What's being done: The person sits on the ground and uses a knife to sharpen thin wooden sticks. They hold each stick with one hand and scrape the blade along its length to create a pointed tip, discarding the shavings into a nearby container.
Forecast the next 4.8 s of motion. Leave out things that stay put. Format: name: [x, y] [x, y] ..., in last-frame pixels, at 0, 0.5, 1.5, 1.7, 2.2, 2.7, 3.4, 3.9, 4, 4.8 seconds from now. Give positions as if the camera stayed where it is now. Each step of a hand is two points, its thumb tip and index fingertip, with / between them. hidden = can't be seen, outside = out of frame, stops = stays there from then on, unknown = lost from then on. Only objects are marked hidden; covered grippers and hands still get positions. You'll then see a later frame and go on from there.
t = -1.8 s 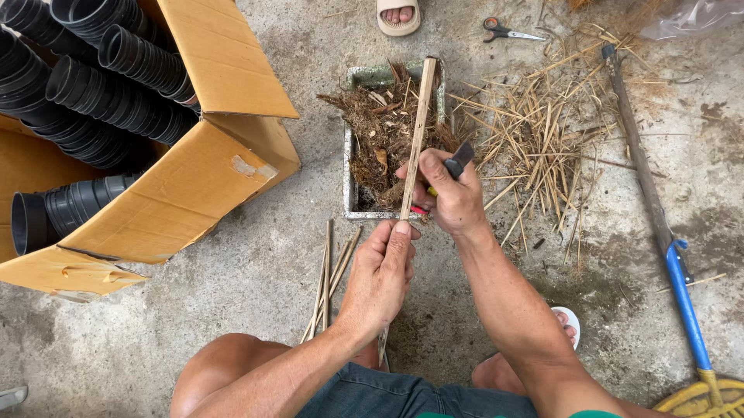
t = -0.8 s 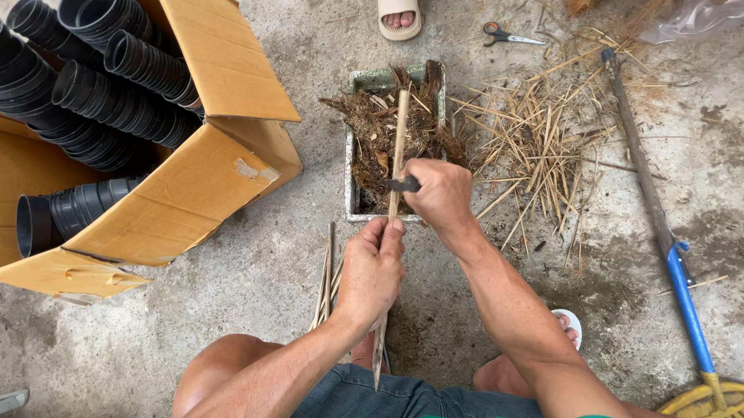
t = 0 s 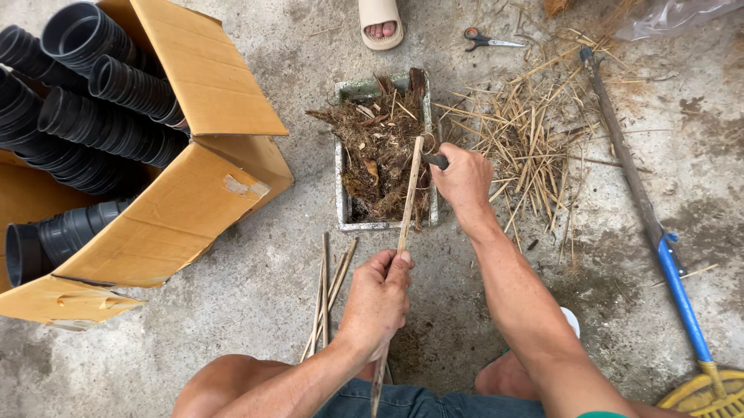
flat bamboo stick: [398, 269] [404, 273] [406, 271] [409, 263] [398, 265] [400, 244] [411, 289] [415, 250] [416, 252] [405, 252]
black utility knife: [441, 161] [444, 148] [450, 156] [492, 141] [435, 167] [464, 157] [463, 149] [449, 173] [451, 170] [439, 178]
left hand: [409, 256]/[415, 271] [414, 275]/[423, 285] [421, 256]/[427, 269] [418, 269]/[426, 279] [409, 264]/[405, 244] [405, 251]/[398, 226] [421, 290]/[430, 270] [419, 258]/[415, 233] [420, 262]/[416, 236] [408, 264]/[403, 236]
right hand: [434, 154]/[438, 166] [441, 147]/[440, 161] [443, 147]/[446, 156] [479, 143]/[477, 143] [427, 157]/[432, 175] [445, 151]/[453, 172] [450, 150]/[450, 160] [433, 159]/[436, 171] [436, 158]/[440, 168] [427, 165]/[429, 178]

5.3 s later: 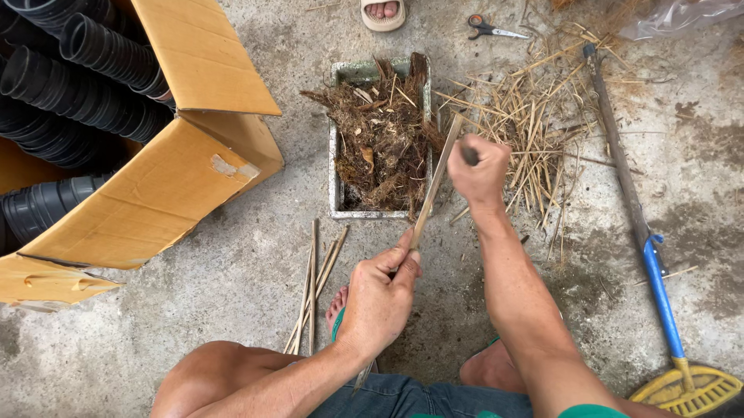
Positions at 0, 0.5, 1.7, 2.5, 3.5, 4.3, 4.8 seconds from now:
flat bamboo stick: [413, 246] [401, 236] [411, 267] [399, 218] [456, 184] [447, 185] [419, 198]
black utility knife: [470, 154] [480, 147] [451, 141] [431, 166] [498, 139] [476, 146] [445, 166]
left hand: [417, 259]/[414, 234] [400, 252]/[404, 231] [416, 271]/[416, 249] [393, 234]/[405, 228] [415, 257]/[430, 249] [410, 241]/[420, 229] [403, 232]/[409, 235]
right hand: [456, 145]/[459, 163] [465, 143]/[469, 161] [442, 143]/[442, 157] [414, 142]/[398, 154] [501, 110]/[474, 118] [472, 123]/[449, 135] [433, 143]/[411, 158]

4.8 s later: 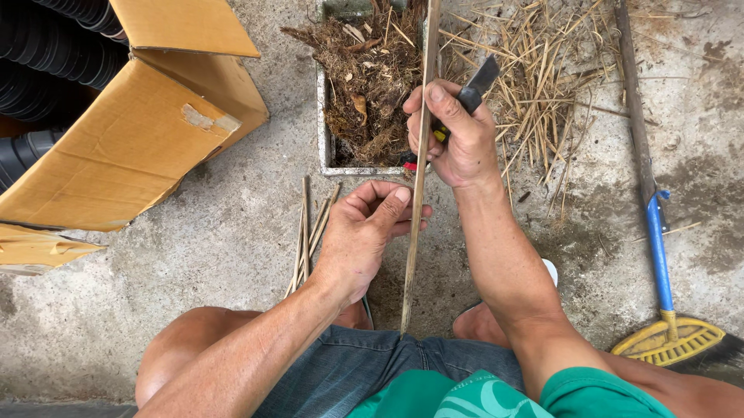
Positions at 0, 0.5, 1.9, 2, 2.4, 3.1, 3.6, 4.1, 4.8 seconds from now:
flat bamboo stick: [422, 154] [442, 142] [340, 140] [360, 145] [384, 175] [413, 228] [375, 171] [377, 191] [375, 199]
black utility knife: [453, 116] [488, 93] [416, 137] [407, 144] [402, 154] [473, 75] [392, 154] [397, 121] [408, 122]
left hand: [403, 193]/[409, 197] [395, 196]/[405, 218] [342, 154]/[364, 160] [360, 164]/[381, 174] [385, 189]/[402, 198] [414, 241]/[423, 254] [380, 183]/[392, 199] [380, 206]/[378, 188] [384, 196]/[379, 182]
right hand: [440, 89]/[414, 107] [492, 62]/[460, 74] [387, 131]/[419, 152] [381, 135]/[413, 153] [379, 134]/[399, 151] [466, 74]/[463, 93] [372, 138]/[399, 155] [381, 118]/[392, 139] [395, 108]/[406, 127]

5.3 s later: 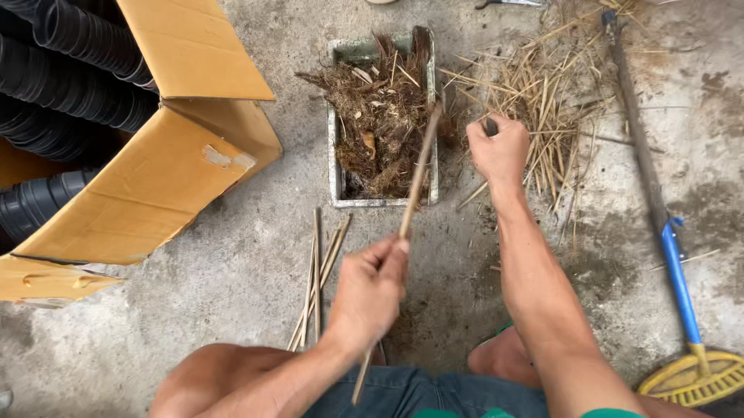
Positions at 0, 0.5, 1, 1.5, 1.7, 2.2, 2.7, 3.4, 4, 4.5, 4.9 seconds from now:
flat bamboo stick: [400, 244] [388, 237] [390, 250] [387, 251] [379, 242] [387, 246] [406, 234] [391, 214] [385, 207] [380, 202] [379, 202]
black utility knife: [491, 128] [415, 154] [423, 152] [429, 149] [410, 170] [419, 160] [467, 132] [457, 118] [462, 129] [455, 143] [456, 138]
left hand: [405, 253]/[416, 240] [392, 236]/[404, 241] [396, 248]/[405, 246] [395, 245]/[404, 243] [386, 235]/[397, 235] [392, 243]/[405, 248] [406, 243]/[422, 244] [390, 227]/[398, 222] [384, 222]/[391, 221] [379, 214]/[386, 215] [378, 216]/[387, 216]
right hand: [476, 119]/[480, 132] [407, 146]/[411, 163] [420, 148]/[419, 162] [422, 147]/[425, 161] [408, 161]/[412, 175] [424, 162]/[418, 170] [447, 133]/[454, 148] [463, 116]/[450, 124] [455, 128]/[452, 141] [447, 140]/[445, 152] [450, 135]/[447, 148]

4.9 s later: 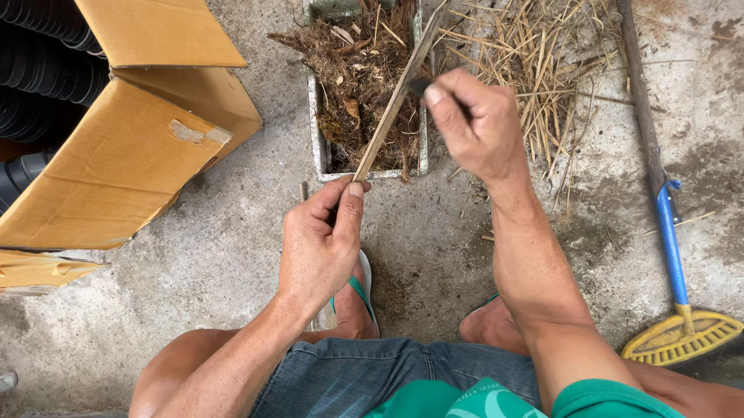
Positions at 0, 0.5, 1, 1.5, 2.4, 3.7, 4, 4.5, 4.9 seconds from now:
black utility knife: [444, 99] [451, 98] [464, 78] [449, 88] [418, 120] [490, 70] [489, 71] [492, 70] [486, 76]
right hand: [436, 96]/[435, 110] [444, 89]/[444, 104] [456, 74]/[449, 89] [438, 84]/[435, 101] [409, 112]/[407, 124] [494, 41]/[470, 59] [492, 43]/[470, 62] stops

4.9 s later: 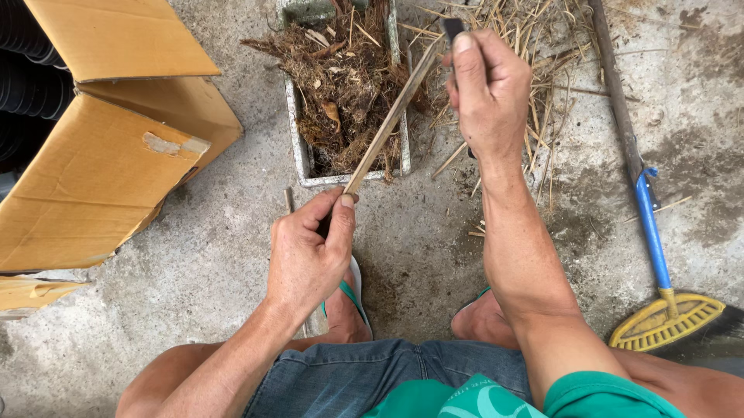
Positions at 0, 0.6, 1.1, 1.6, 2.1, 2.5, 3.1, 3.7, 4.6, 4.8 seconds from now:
flat bamboo stick: [351, 189] [373, 202] [354, 202] [356, 204] [332, 213] [330, 207] [329, 202] [333, 204] [334, 201] [333, 195]
black utility knife: [464, 72] [453, 75] [511, 87] [486, 106] [454, 117] [459, 104] [423, 116] [437, 101] [430, 103] [407, 123]
left hand: [349, 202]/[355, 196] [370, 213]/[374, 204] [352, 215]/[359, 211] [355, 218]/[358, 210] [357, 202]/[355, 187] [351, 198]/[351, 185] [347, 197]/[346, 175] [352, 198]/[346, 178] [350, 194]/[342, 172] [348, 191]/[342, 168]
right hand: [467, 42]/[449, 63] [464, 39]/[448, 56] [510, 47]/[493, 50] [470, 66]/[475, 61] [424, 99]/[437, 96] [465, 74]/[434, 83] [398, 104]/[397, 99] [416, 90]/[412, 88] [405, 97]/[400, 100] [387, 110]/[385, 112]

